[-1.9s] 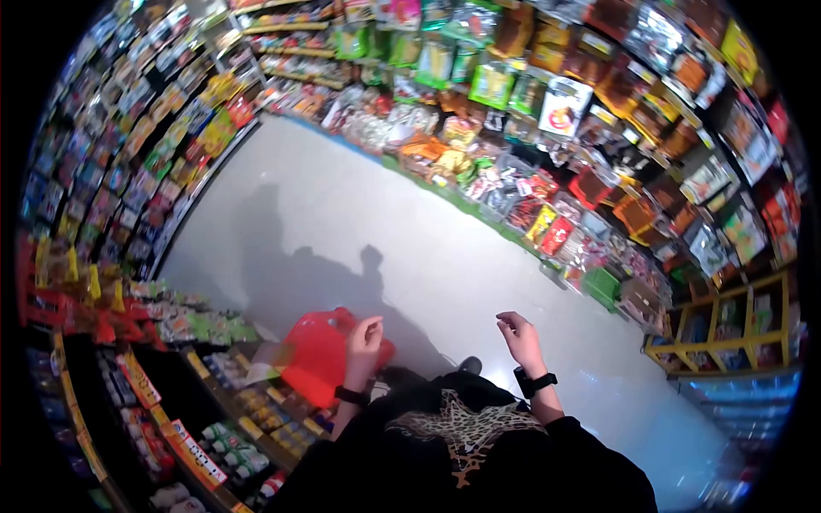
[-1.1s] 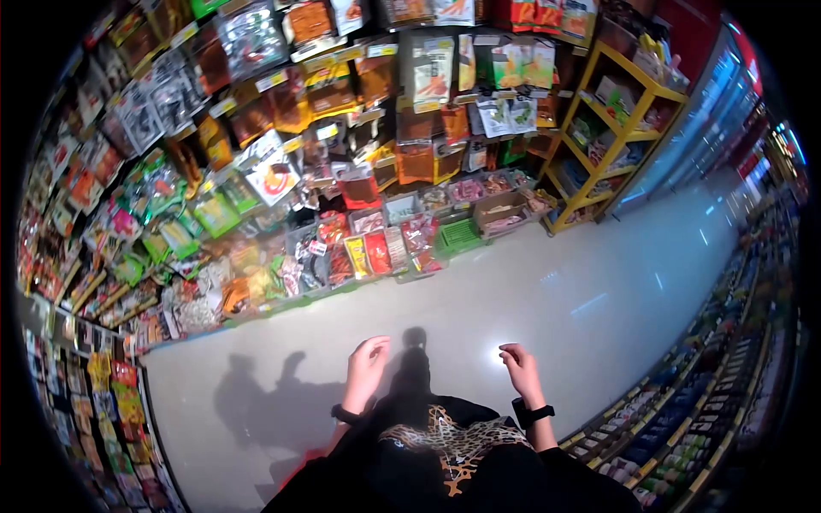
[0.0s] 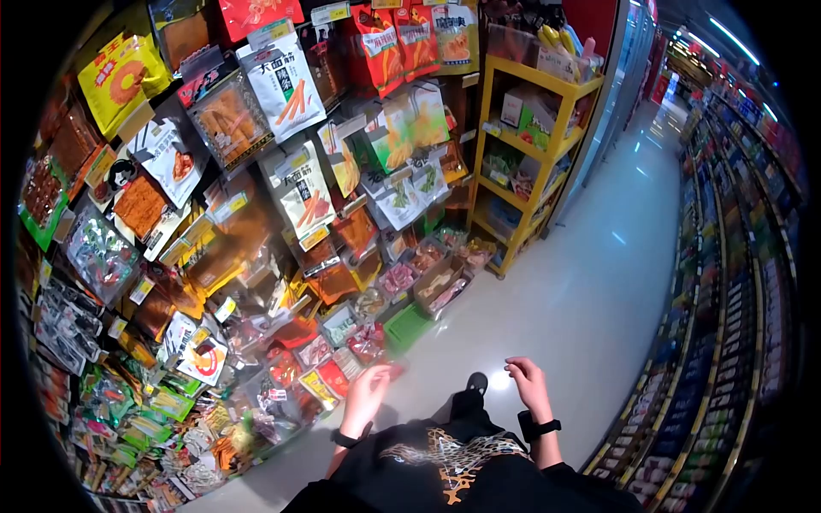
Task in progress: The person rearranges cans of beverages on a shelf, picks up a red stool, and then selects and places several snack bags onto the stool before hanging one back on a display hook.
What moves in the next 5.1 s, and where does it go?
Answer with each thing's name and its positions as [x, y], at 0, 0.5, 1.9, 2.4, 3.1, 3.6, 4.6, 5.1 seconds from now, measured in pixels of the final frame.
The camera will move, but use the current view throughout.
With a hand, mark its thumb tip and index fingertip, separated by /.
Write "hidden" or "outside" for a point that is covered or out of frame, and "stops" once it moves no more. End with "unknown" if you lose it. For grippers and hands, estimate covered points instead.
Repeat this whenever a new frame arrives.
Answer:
green and white chicken feet snack bag: [428, 115] [428, 115] [428, 115] [425, 113] [434, 116] [442, 130] [508, 403] [432, 483]
left hand: [387, 378]/[387, 369] [470, 295]/[469, 285] [422, 175]/[420, 172] [430, 137]/[412, 132] [431, 134]/[416, 140] [446, 153]/[439, 159] [550, 406]/[539, 407] [493, 470]/[488, 463]
right hand: [511, 365]/[508, 361] [559, 281]/[555, 277] [474, 154]/[471, 150] [453, 130]/[448, 123] [455, 127]/[450, 130] [472, 146]/[467, 149] [533, 350]/[515, 364] [451, 424]/[439, 438]

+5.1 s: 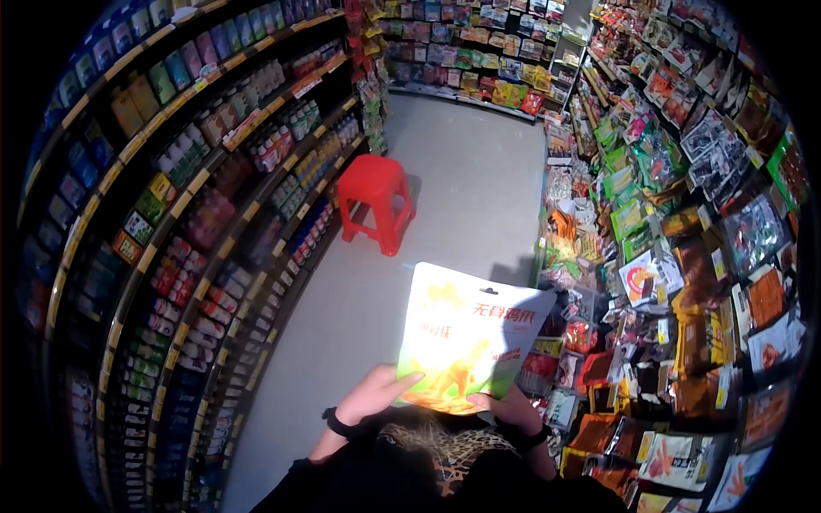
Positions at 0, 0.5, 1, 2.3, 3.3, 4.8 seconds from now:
green and white chicken feet snack bag: [470, 341] [548, 195] [496, 117] [475, 46] [403, 39] [363, 133]
left hand: [421, 378]/[422, 381] [525, 255]/[518, 253] [482, 158]/[481, 159] [475, 71]/[470, 77] [410, 60]/[404, 64] [377, 149]/[375, 155]
right hand: [470, 401]/[471, 382] [558, 264]/[554, 257] [506, 179]/[506, 176] [487, 77]/[484, 77] [426, 59]/[420, 61] [377, 137]/[375, 142]

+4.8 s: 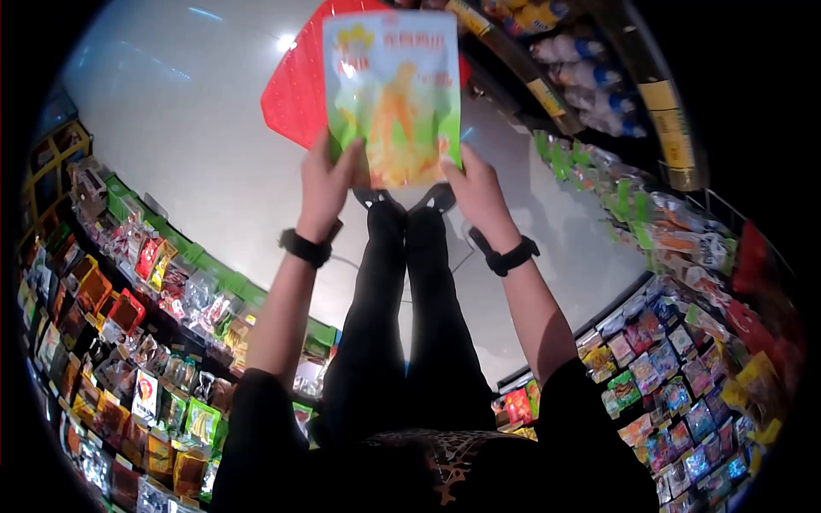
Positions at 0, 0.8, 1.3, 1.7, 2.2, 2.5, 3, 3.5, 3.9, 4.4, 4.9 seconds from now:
green and white chicken feet snack bag: hidden [458, 158] [462, 193] [465, 223] [454, 193] [486, 124] [365, 72] [370, 73] [373, 70] [367, 71] [366, 77]
green and white chicken feet snack bag: [393, 100] [406, 94] [406, 92] [397, 92] [389, 70] [388, 69] [423, 35] stops
left hand: [357, 142]/[348, 129] [376, 121]/[345, 90] [371, 123]/[330, 95] [373, 124]/[347, 91] [369, 125]/[345, 93] [369, 125]/[345, 93] [368, 128]/[352, 107] [377, 131]/[352, 104] [374, 126]/[349, 103] [367, 127]/[346, 100] [279, 261]/[237, 238]
right hand: [446, 161]/[445, 146] [458, 183]/[463, 182] [450, 167]/[455, 166] [436, 190]/[437, 187] [462, 204]/[459, 204] [468, 169]/[469, 165] [335, 128]/[348, 128] [356, 115]/[362, 67] [355, 111]/[364, 67] [359, 107]/[362, 64] [406, 200]/[392, 151]

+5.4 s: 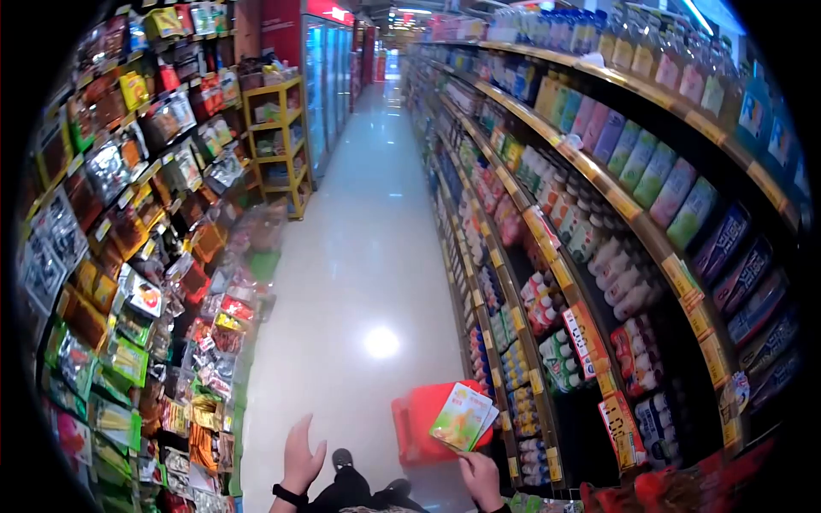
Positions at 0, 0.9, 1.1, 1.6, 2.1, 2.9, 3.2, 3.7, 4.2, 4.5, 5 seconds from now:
left hand: [324, 444]/[309, 417] [185, 392]/[182, 376] [163, 388]/[162, 377] [175, 333]/[176, 325] [219, 250]/[222, 244] [217, 184]/[220, 179] [226, 180]/[228, 177] [262, 144]/[264, 142] [277, 137]/[278, 135] [269, 131]/[271, 129] [251, 128]/[252, 126]
right hand: [462, 460]/[462, 455] [296, 407]/[296, 403] [261, 392]/[260, 388] [248, 327]/[246, 320] [284, 237]/[282, 232] [255, 184]/[256, 183] [259, 176]/[259, 176] [289, 140]/[289, 139] [299, 139]/[298, 139] [289, 128]/[289, 128] [272, 124]/[272, 125]

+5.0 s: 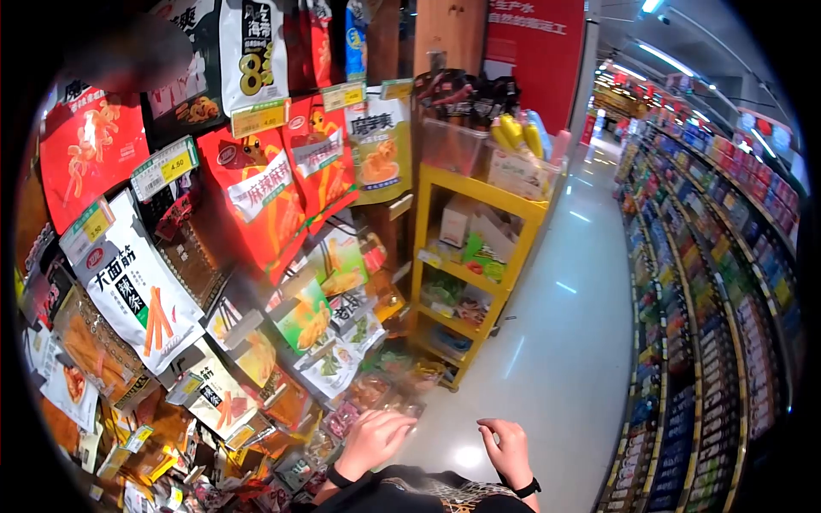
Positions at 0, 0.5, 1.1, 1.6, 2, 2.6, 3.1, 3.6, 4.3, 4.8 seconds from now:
green and white chicken feet snack bag: [339, 260] [339, 260] [339, 260] [339, 260] [341, 261] [361, 260] [387, 299] [369, 352] outside hidden
left hand: [406, 427]/[411, 421] [368, 349]/[369, 343] [372, 319]/[366, 315] [361, 310]/[355, 301] [357, 288]/[353, 286] [355, 304]/[353, 307] [408, 339]/[400, 335] [405, 394]/[395, 388] outside outside
right hand: [482, 430]/[481, 425] [431, 323]/[427, 320] [400, 293]/[392, 287] [370, 272]/[365, 270] [354, 287]/[358, 291] [400, 264]/[392, 267] [425, 319]/[416, 323] [416, 338]/[411, 345] outside outside

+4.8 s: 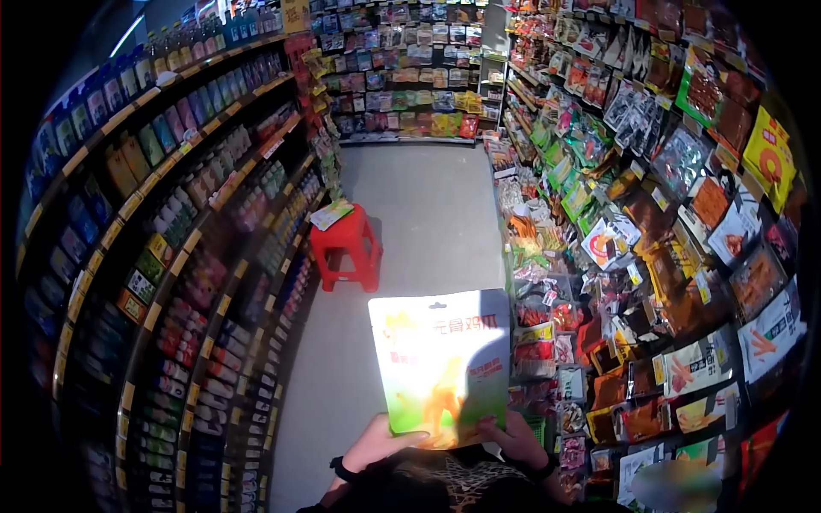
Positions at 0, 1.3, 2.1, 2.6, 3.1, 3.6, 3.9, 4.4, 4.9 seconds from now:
green and white chicken feet snack bag: [441, 369] [487, 217] [370, 163] [373, 142] [406, 119] [393, 111] [369, 103] [344, 108] [319, 110]
left hand: [425, 435]/[424, 420] [480, 273]/[475, 269] [373, 207]/[372, 207] [377, 180]/[373, 181] [408, 148]/[403, 151] [395, 133]/[392, 138] [371, 125]/[368, 128] [348, 129]/[345, 131] [336, 126]/[330, 131]
right hand: [481, 427]/[476, 418] [509, 276]/[508, 277] [400, 202]/[400, 202] [401, 175]/[399, 176] [427, 147]/[426, 151] [412, 137]/[413, 140] [389, 127]/[390, 128] [364, 127]/[365, 129] [343, 121]/[341, 123]

